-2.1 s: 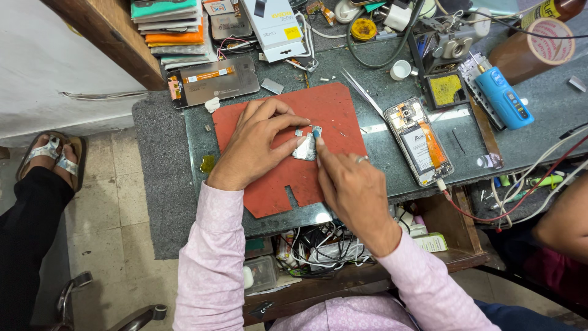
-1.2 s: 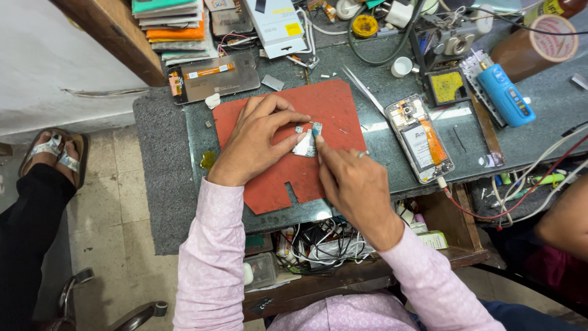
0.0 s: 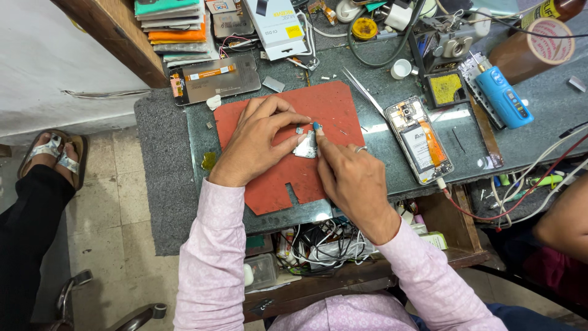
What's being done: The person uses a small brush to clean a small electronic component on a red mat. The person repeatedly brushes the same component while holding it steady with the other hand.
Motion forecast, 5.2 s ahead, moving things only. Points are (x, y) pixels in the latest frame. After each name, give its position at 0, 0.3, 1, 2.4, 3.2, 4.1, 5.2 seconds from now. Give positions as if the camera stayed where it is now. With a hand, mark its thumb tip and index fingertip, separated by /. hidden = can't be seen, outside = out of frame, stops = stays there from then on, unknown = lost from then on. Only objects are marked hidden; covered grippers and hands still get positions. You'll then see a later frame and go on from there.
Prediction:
small green brush with blue head: (317, 128) (316, 148) (320, 134) (313, 148) (316, 128) (316, 130) (319, 124)
right hand: (320, 155)/(316, 131) (321, 177)/(317, 153) (323, 161)/(319, 139) (319, 178)/(313, 152) (321, 155)/(317, 135) (322, 156)/(316, 135) (333, 150)/(324, 129)

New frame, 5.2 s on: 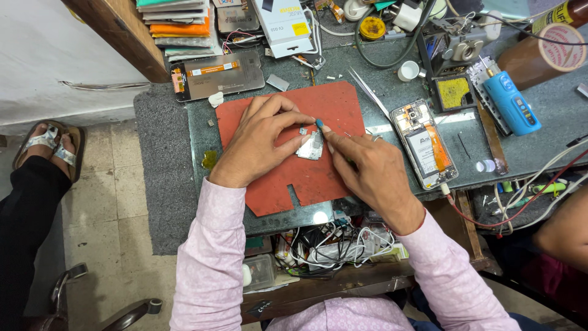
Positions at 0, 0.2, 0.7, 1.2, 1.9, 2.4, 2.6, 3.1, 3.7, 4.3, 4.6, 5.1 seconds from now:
small green brush with blue head: (321, 124) (322, 134) (321, 125) (322, 127) (320, 132) (316, 134) (314, 136) (318, 133) (316, 138) (312, 146) stops
left hand: (308, 142)/(311, 122) (308, 141)/(310, 122) (307, 140)/(309, 122) (310, 164)/(309, 121) stops
right hand: (335, 151)/(326, 129) (338, 160)/(328, 140) (334, 154)/(328, 127) (339, 144)/(333, 124) (347, 147)/(331, 132) (348, 149)/(324, 130) (352, 150)/(322, 131) (355, 147)/(323, 129) (348, 151)/(324, 134) (342, 157)/(319, 144) (345, 155)/(320, 141) (348, 156)/(320, 143)

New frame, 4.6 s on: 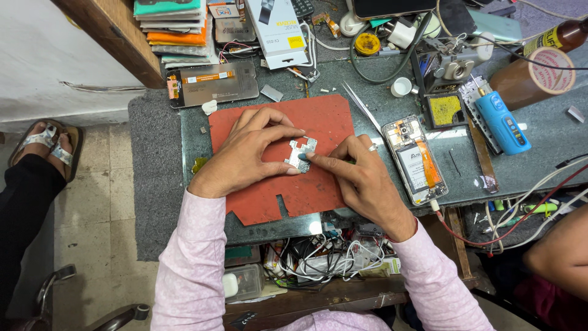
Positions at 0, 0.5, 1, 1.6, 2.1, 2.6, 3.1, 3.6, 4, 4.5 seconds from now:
small green brush with blue head: (304, 157) (304, 158) (306, 156) (312, 146) (311, 152) (311, 155) (309, 158) (313, 150) (307, 157) (307, 160)
right hand: (335, 169)/(310, 155) (339, 170)/(311, 156) (342, 168)/(314, 153) (343, 165)/(319, 146) (345, 165)/(319, 151) (344, 163)/(323, 152) (345, 165)/(321, 155) (348, 164)/(328, 150) (343, 165)/(320, 153) (343, 166)/(318, 155)

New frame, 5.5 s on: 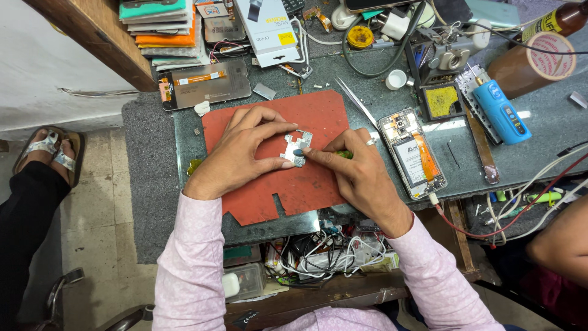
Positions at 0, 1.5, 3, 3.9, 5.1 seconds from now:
right hand: (338, 163)/(309, 151) (344, 160)/(314, 148) (339, 160)/(312, 148) (345, 158)/(318, 143) (336, 161)/(315, 150)

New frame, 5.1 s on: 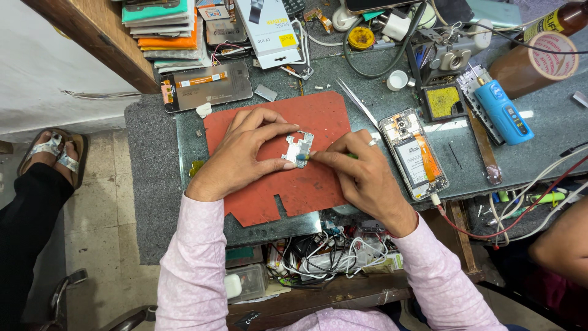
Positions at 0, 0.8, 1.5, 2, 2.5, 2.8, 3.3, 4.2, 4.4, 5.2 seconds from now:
small green brush with blue head: (302, 157) (307, 145) (307, 149) (306, 150) (302, 150) (301, 138) (298, 143) (297, 149) stops
left hand: (291, 172)/(296, 129) (291, 172)/(296, 130) (298, 170)/(286, 131) (298, 171)/(287, 133) (297, 172)/(285, 134) (297, 172)/(285, 134) (294, 163)/(286, 133) (285, 156)/(285, 133) stops
right hand: (337, 163)/(316, 152) (336, 160)/(320, 145) (318, 176)/(311, 152) (315, 177)/(309, 156) (310, 179)/(304, 152) (308, 170)/(302, 144) (307, 171)/(299, 148) (308, 176)/(300, 153) (308, 181)/(300, 158) (303, 179)/(296, 155)

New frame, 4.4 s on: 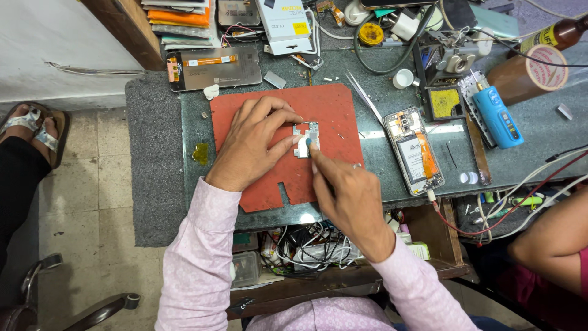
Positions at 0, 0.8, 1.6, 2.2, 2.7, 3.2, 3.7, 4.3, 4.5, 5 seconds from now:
right hand: (319, 171)/(312, 148) (314, 169)/(309, 145) (312, 181)/(305, 155) (313, 179)/(307, 153) (313, 175)/(306, 151) (313, 169)/(306, 146) (313, 171)/(307, 146) (317, 176)/(310, 152) (316, 168)/(310, 147) (318, 165)/(312, 141)

